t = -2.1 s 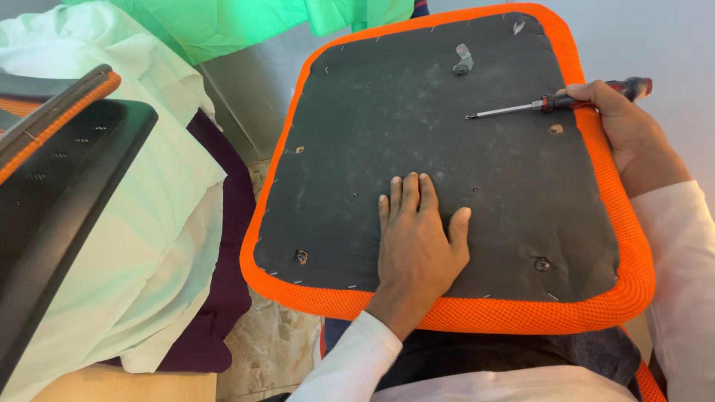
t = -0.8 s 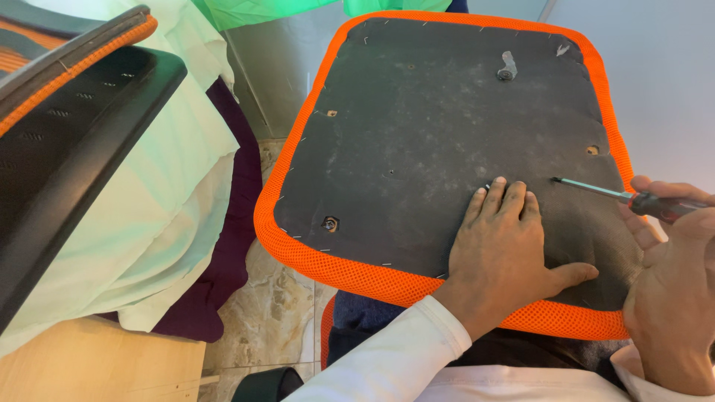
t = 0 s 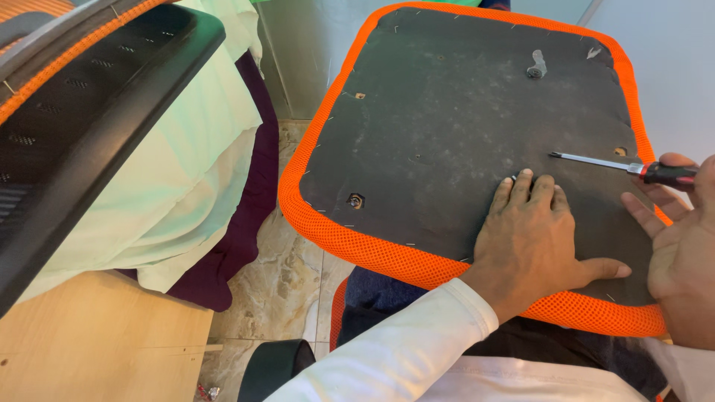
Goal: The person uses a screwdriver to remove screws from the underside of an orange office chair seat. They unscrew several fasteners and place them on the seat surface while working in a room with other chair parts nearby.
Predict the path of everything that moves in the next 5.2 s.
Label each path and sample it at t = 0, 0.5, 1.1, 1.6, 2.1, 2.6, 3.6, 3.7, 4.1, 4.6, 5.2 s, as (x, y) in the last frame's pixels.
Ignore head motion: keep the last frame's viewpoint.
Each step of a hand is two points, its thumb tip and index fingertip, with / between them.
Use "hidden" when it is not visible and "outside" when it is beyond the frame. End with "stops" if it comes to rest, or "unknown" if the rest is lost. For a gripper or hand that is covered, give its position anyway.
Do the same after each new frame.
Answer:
red and black screwdriver: (654, 172) (678, 170) outside outside outside outside outside outside outside outside outside
orange chair seat with black underside: (475, 156) (493, 157) (491, 154) (499, 155) (496, 155) stops
left hand: (624, 280)/(547, 189) (633, 275)/(557, 185) (628, 268)/(549, 190) (597, 237)/(580, 210) (594, 239)/(577, 209) (595, 241)/(577, 210) (583, 221)/(572, 222) (583, 220)/(574, 219) (584, 221)/(574, 219) (576, 216)/(568, 223) (575, 215)/(566, 217)
right hand: outside/(672, 166) (664, 168)/outside outside outside outside outside outside outside outside outside outside

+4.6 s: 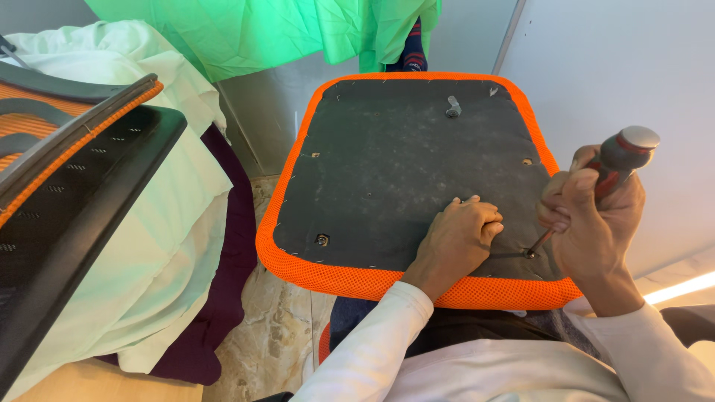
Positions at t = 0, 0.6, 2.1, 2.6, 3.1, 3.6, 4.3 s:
red and black screwdriver: (592, 190) (594, 195) (607, 191) (608, 191) (596, 188) (607, 184) (598, 184)
left hand: (499, 223)/(496, 229) (497, 222)/(493, 225) (498, 217)/(488, 194) (485, 208)/(482, 204) (484, 210)/(483, 202) (534, 231)/(540, 204) (544, 248)/(557, 231)
right hand: (589, 174)/(578, 179) (593, 201)/(581, 179) (603, 191)/(601, 175) (597, 182)/(602, 163) (583, 195)/(579, 170) (617, 183)/(622, 159) (621, 178)/(605, 149)

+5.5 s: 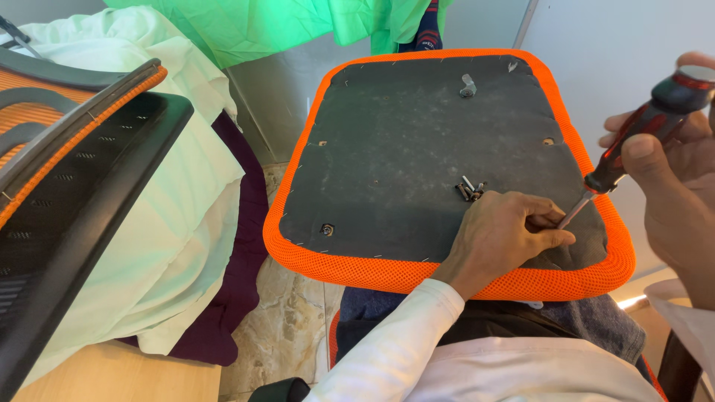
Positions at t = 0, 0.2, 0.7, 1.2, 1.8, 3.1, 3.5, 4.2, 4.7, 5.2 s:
red and black screwdriver: (623, 154) (605, 155) (596, 150) (615, 154) (632, 159) (637, 161) (638, 161) (642, 169) (639, 168) (619, 167)
left hand: (574, 243)/(562, 223) (578, 245)/(560, 226) (572, 241)/(566, 216) (565, 238)/(571, 214) (575, 242)/(568, 227) (576, 234)/(583, 218) (579, 239)/(570, 224) (579, 247)/(571, 222) (580, 242)/(565, 224) (576, 239)/(573, 219)
right hand: (628, 138)/(646, 99) (631, 146)/(659, 78) (610, 128)/(639, 55) (593, 165)/(656, 78) (594, 190)/(708, 87) (623, 173)/(624, 144) (617, 176)/(653, 117) (617, 182)/(667, 108) (615, 182)/(641, 120) (613, 193)/(601, 148)

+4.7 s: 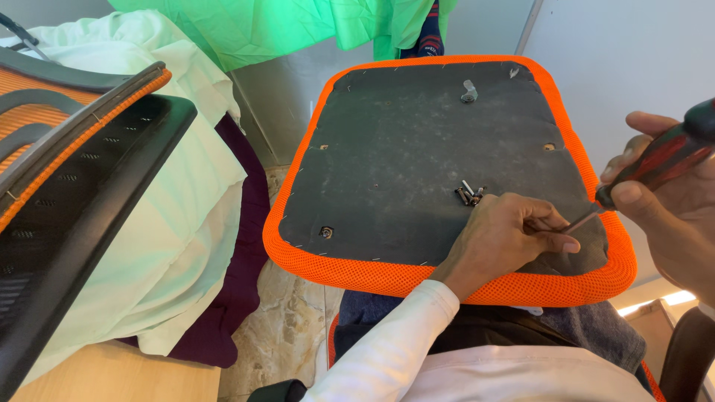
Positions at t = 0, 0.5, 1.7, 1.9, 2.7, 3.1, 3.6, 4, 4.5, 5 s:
red and black screwdriver: (637, 174) (617, 173) (615, 167) (642, 167) (620, 161) (636, 159) (621, 158) (627, 161) (624, 164) (622, 159)
left hand: (579, 248)/(564, 230) (574, 245)/(572, 224) (575, 243)/(569, 226) (577, 247)/(561, 231) (574, 244)/(573, 226) (574, 248)/(559, 227) (568, 228)/(576, 211) (572, 237)/(581, 229) (577, 239)/(574, 242) (585, 245)/(581, 236)
right hand: (613, 188)/(638, 126) (611, 198)/(598, 153) (575, 211)/(584, 159) (578, 203)/(593, 147) (590, 189)/(616, 141) (594, 187)/(608, 136) (609, 195)/(613, 147) (611, 190)/(616, 142) (606, 193)/(612, 153) (634, 176)/(627, 144)

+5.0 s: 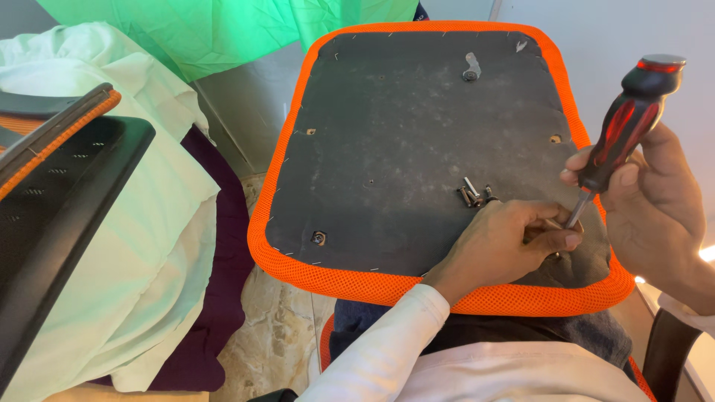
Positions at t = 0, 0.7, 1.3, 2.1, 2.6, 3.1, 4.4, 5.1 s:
red and black screwdriver: (612, 151) (617, 173) (629, 172) (654, 176) (622, 160) (633, 165) (639, 152) (639, 163)
left hand: (578, 244)/(573, 233) (577, 238)/(582, 225) (575, 234)/(586, 212) (584, 236)/(594, 228) (579, 234)/(587, 218) (592, 238)/(591, 218) (575, 245)/(572, 226) (568, 253)/(566, 231)
right hand: (626, 170)/(616, 134) (620, 194)/(628, 143) (632, 197)/(639, 128) (627, 200)/(657, 152) (640, 179)/(634, 130) (623, 197)/(645, 127) (609, 194)/(626, 125) (602, 193)/(623, 136)

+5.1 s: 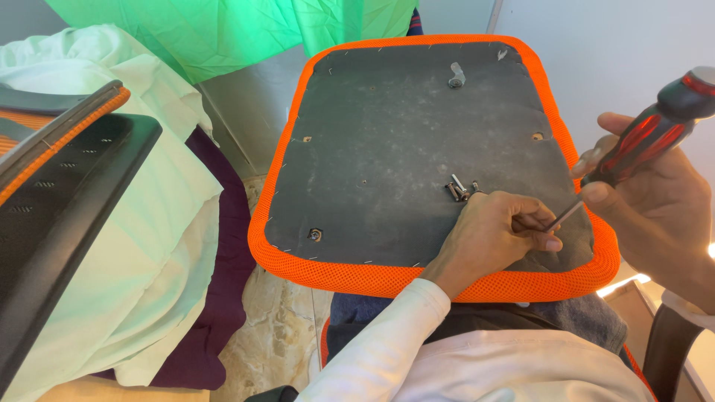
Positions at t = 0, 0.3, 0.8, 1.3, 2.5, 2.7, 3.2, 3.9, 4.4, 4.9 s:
red and black screwdriver: (621, 159) (605, 153) (630, 169) (636, 170) (619, 159) (617, 156) (614, 157) (616, 152) (610, 148) (608, 151)
right hand: (588, 188)/(607, 133) (598, 187)/(603, 135) (588, 200)/(618, 117) (594, 189)/(605, 129) (600, 198)/(600, 140) (593, 188)/(602, 126) (601, 182)/(596, 135) (606, 184)/(615, 126) (611, 179)/(611, 125) (593, 187)/(596, 142)

